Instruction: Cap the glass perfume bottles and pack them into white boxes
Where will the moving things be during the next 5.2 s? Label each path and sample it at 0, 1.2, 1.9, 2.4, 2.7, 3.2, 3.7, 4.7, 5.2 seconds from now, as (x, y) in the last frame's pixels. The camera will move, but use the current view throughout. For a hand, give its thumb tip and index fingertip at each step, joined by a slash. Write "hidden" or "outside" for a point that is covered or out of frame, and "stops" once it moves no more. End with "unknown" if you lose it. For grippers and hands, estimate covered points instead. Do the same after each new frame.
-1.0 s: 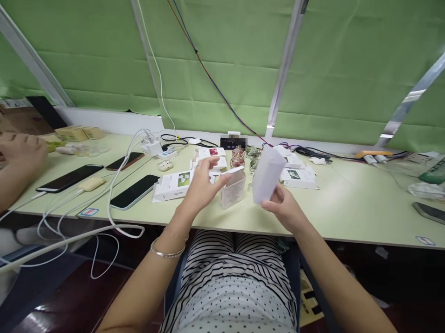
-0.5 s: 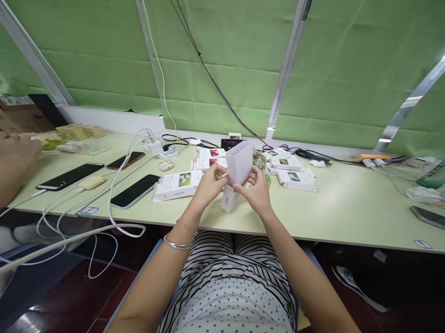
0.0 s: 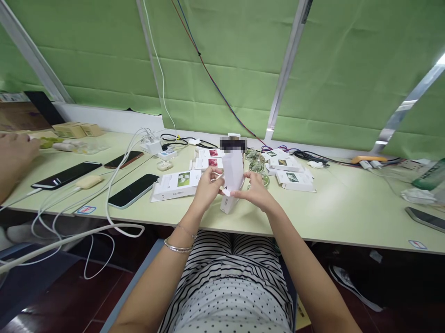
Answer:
white folded cardboard liner: (234, 170) (233, 179) stops
round pale green glass perfume bottle: (263, 179) (263, 179) (261, 180) (260, 201) (260, 203) stops
left hand: (224, 180)/(222, 174) (223, 186)/(231, 185) (251, 224)/(255, 225) (260, 208)/(258, 192) (255, 208)/(258, 195) (256, 209)/(259, 196) stops
right hand: (230, 194)/(242, 177) (229, 197)/(242, 173) (264, 179)/(265, 175) (263, 205)/(261, 198) (267, 192)/(261, 187) (271, 190)/(270, 187) (264, 196)/(262, 195) stops

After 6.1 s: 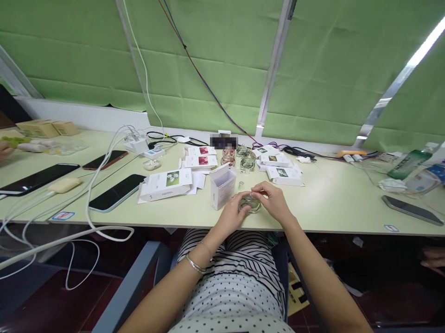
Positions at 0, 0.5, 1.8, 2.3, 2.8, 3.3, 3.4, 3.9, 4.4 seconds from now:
left hand: (250, 206)/(252, 194) (250, 206)/(250, 193) (249, 207)/(251, 194) (250, 207)/(252, 193) (248, 205)/(251, 193) (249, 205)/(250, 192) (249, 205)/(250, 193) (249, 205)/(250, 192) (237, 202)/(223, 188)
right hand: (253, 193)/(252, 193) (257, 194)/(251, 193) (256, 195)/(253, 194) (256, 195)/(252, 194) (254, 193)/(252, 195) (255, 194)/(252, 195) (254, 194)/(252, 195) (256, 193)/(252, 195) (253, 205)/(249, 196)

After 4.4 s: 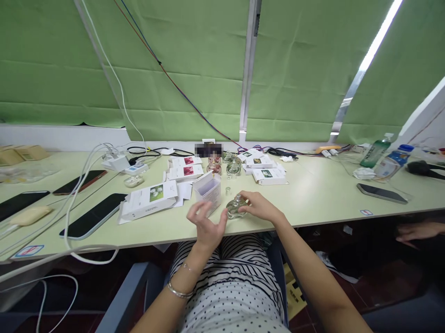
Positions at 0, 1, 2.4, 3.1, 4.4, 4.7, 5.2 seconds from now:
white perfume carton with printed text: (208, 193) (208, 193) (202, 194) (222, 204) (226, 206) stops
white folded cardboard liner: (207, 187) (207, 187) (201, 186) (221, 196) hidden hidden hidden
round pale green glass perfume bottle: (236, 207) (248, 199) (244, 203) (227, 194) hidden hidden hidden
small clear bottle cap: (228, 191) hidden (249, 194) hidden hidden hidden hidden
left hand: (223, 209)/(207, 198) (228, 198)/(234, 185) (206, 202)/(180, 186) (225, 212)/(213, 189) (218, 199)/(219, 199) (217, 197)/(214, 196) (216, 196)/(219, 194)
right hand: (240, 210)/(236, 202) (253, 198)/(251, 194) (248, 202)/(245, 196) (230, 198)/(219, 182) (240, 193)/(237, 191) (239, 193)/(235, 194) (238, 193)/(234, 194)

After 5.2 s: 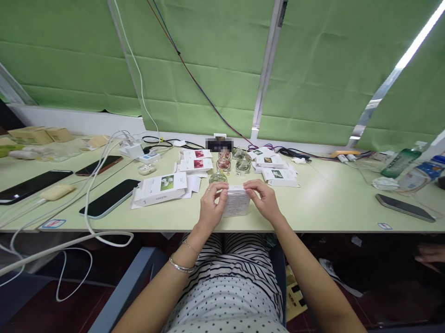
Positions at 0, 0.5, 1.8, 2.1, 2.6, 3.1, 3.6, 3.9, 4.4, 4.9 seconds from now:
white perfume carton with printed text: (236, 202) (236, 202) (236, 201) (237, 201) (237, 200) (327, 194) (329, 190) stops
white carton with dark green flower picture: (280, 177) (280, 177) (280, 177) (280, 177) (280, 177) (280, 177) (280, 177) (276, 176) (236, 210) (241, 208)
left hand: (226, 191)/(229, 189) (226, 196)/(229, 193) (226, 191)/(226, 190) (226, 188)/(230, 184) (226, 194)/(232, 191) (220, 211)/(223, 205) (220, 211)/(223, 206) (220, 211)/(223, 207) (231, 227)/(227, 196) (235, 225)/(238, 199)
right hand: (248, 190)/(244, 190) (245, 195)/(243, 193) (248, 193)/(240, 191) (248, 193)/(240, 191) (243, 199)/(237, 192) (334, 190)/(334, 184) (320, 178)/(320, 169) (282, 173)/(284, 164) (246, 216)/(240, 202) (259, 201)/(253, 192)

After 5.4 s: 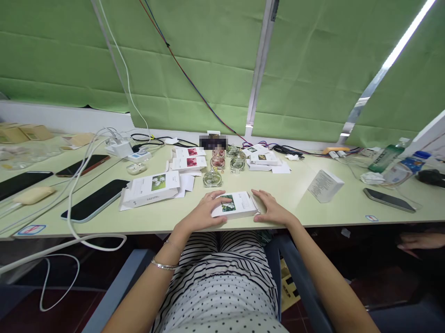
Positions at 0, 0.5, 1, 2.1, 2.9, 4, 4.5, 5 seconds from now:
right hand: (253, 220)/(251, 191) (257, 213)/(255, 192) (255, 210)/(253, 194) (256, 216)/(257, 198) (255, 219)/(253, 194) (254, 219)/(251, 198) (256, 216)/(252, 196) (233, 232)/(226, 209)

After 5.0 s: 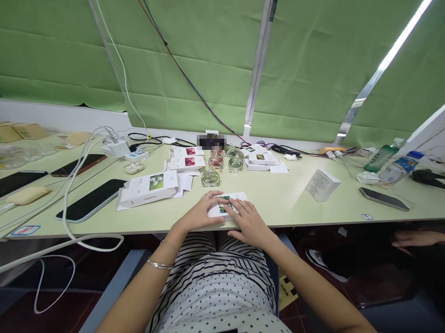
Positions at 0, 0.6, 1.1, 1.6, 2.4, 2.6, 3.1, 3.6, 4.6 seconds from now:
white carton with dark green flower picture: (229, 206) (258, 188) (266, 183) (266, 183) (265, 182) (288, 182) (299, 182) stops
flat white cardboard liner: (264, 157) (264, 157) (264, 157) (264, 157) (264, 157) (264, 157) (264, 157) (264, 157) (251, 187)
left hand: (226, 219)/(228, 203) (215, 197)/(219, 192) (218, 200)/(220, 193) stops
right hand: (231, 232)/(224, 209) (259, 197)/(263, 193) (263, 195)/(272, 186) (278, 201)/(281, 186) (268, 195)/(271, 191) (285, 193)/(290, 192) (293, 194)/(308, 188) (260, 189)/(255, 182) (260, 182)/(260, 173)

